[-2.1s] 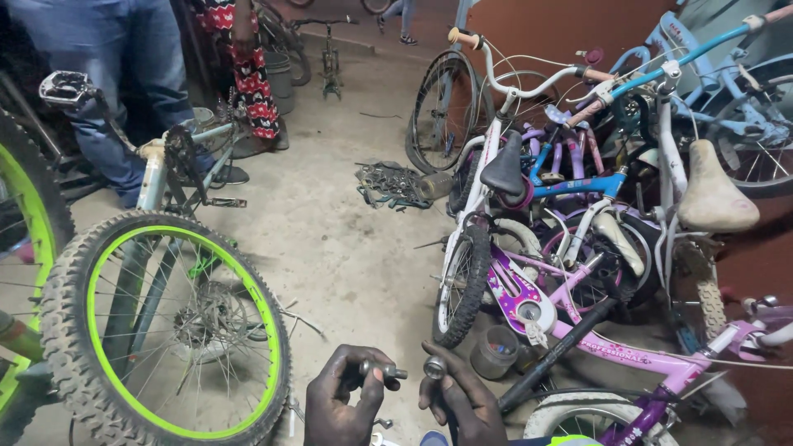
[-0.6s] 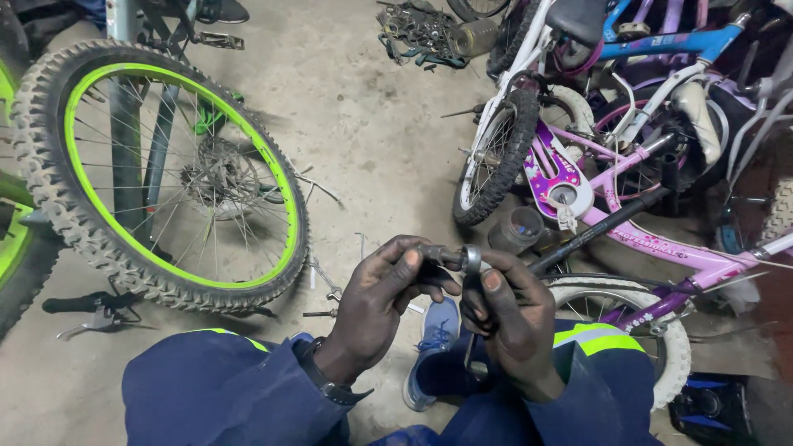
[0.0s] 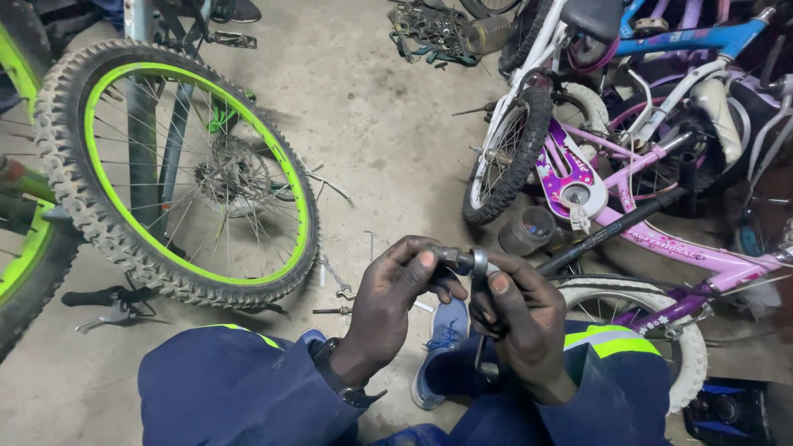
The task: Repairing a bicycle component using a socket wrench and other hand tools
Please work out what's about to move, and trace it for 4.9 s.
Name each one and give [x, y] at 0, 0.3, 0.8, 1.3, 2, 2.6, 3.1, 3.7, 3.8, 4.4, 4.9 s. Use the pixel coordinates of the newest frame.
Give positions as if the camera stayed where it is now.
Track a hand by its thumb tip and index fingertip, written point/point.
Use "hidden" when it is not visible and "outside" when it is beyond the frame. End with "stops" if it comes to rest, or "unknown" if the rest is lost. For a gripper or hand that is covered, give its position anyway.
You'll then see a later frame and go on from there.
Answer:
silver ring wrench: [480, 316] [480, 316] [482, 317] [479, 316] [478, 331] [477, 325] [478, 328] [475, 332] [475, 333] [495, 355] [495, 355]
left hand: [430, 257]/[448, 258] [437, 266]/[449, 252] [442, 271]/[452, 247] [435, 271]/[447, 242] [443, 278]/[451, 249] [446, 284]/[452, 250] [450, 284]/[455, 249] [449, 280]/[452, 248] [453, 269]/[452, 240] [461, 271]/[445, 247] [461, 272]/[445, 249]
right hand: [497, 280]/[477, 259] [501, 280]/[483, 257] [506, 281]/[488, 255] [496, 283]/[486, 257] [495, 279]/[472, 258] [495, 285]/[475, 259] [494, 283]/[471, 259] [493, 269]/[465, 260] [494, 266]/[460, 243] [484, 262]/[452, 276] [482, 263]/[452, 277]

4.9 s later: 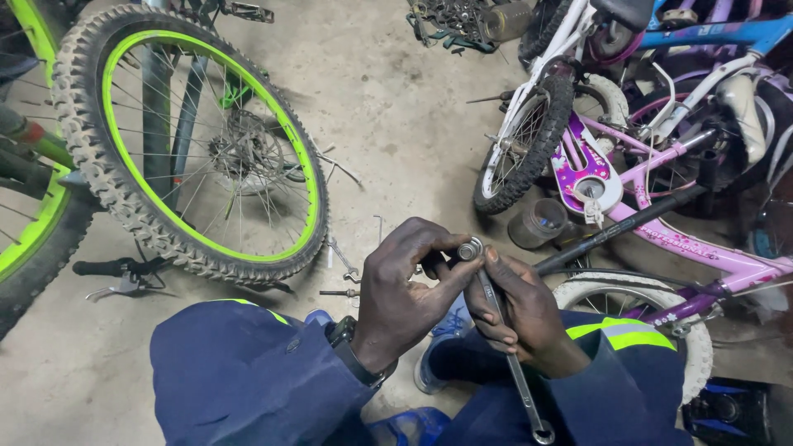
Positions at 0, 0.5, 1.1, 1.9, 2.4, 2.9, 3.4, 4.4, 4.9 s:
silver ring wrench: [507, 343] [507, 343] [491, 318] [491, 330] [489, 335] [487, 330] [487, 314] [491, 323] [496, 323]
right hand: [497, 252]/[465, 264] [494, 249]/[465, 263] [506, 256]/[482, 238] [503, 248]/[473, 259] [494, 251]/[467, 266] [498, 250]/[473, 261] [514, 260]/[490, 243] [509, 256]/[488, 230] [512, 254]/[494, 231]

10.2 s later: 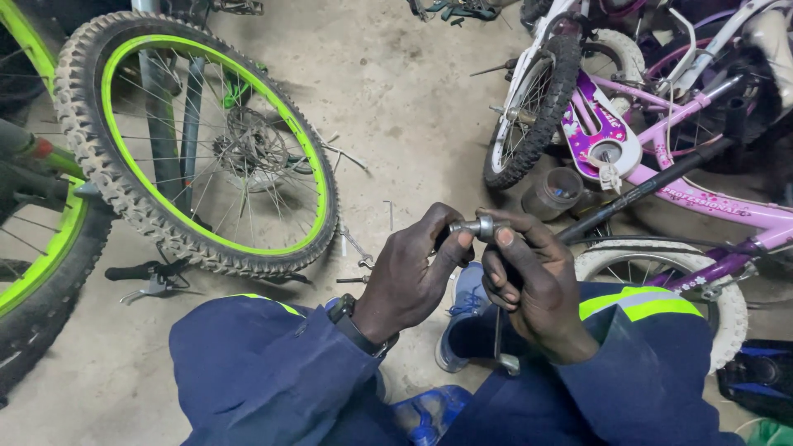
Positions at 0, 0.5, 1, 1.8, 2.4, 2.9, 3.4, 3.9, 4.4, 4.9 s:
silver ring wrench: [498, 305] [499, 305] [497, 306] [498, 312] [492, 303] [496, 306] [496, 306] [490, 286] [481, 284] [445, 317]
threaded metal bolt piece: [467, 228] [468, 231] [467, 232] [461, 230] [463, 242] [462, 239] [464, 234] [496, 233] [485, 246] [469, 276]
left hand: [466, 231]/[465, 236] [460, 228]/[462, 248] [456, 225]/[461, 253] [461, 232]/[463, 245] [470, 252]/[469, 248] [468, 241]/[467, 254] [458, 231]/[467, 255] [473, 236]/[469, 242] [455, 227]/[469, 235] [465, 233]/[468, 254]
right hand: [507, 232]/[486, 211] [503, 231]/[482, 215] [501, 232]/[482, 214] [504, 231]/[474, 214] [507, 242]/[477, 222] [508, 240]/[476, 220] [502, 239]/[476, 217] [484, 258]/[477, 220] [466, 263]/[481, 231] [492, 236]/[484, 193]

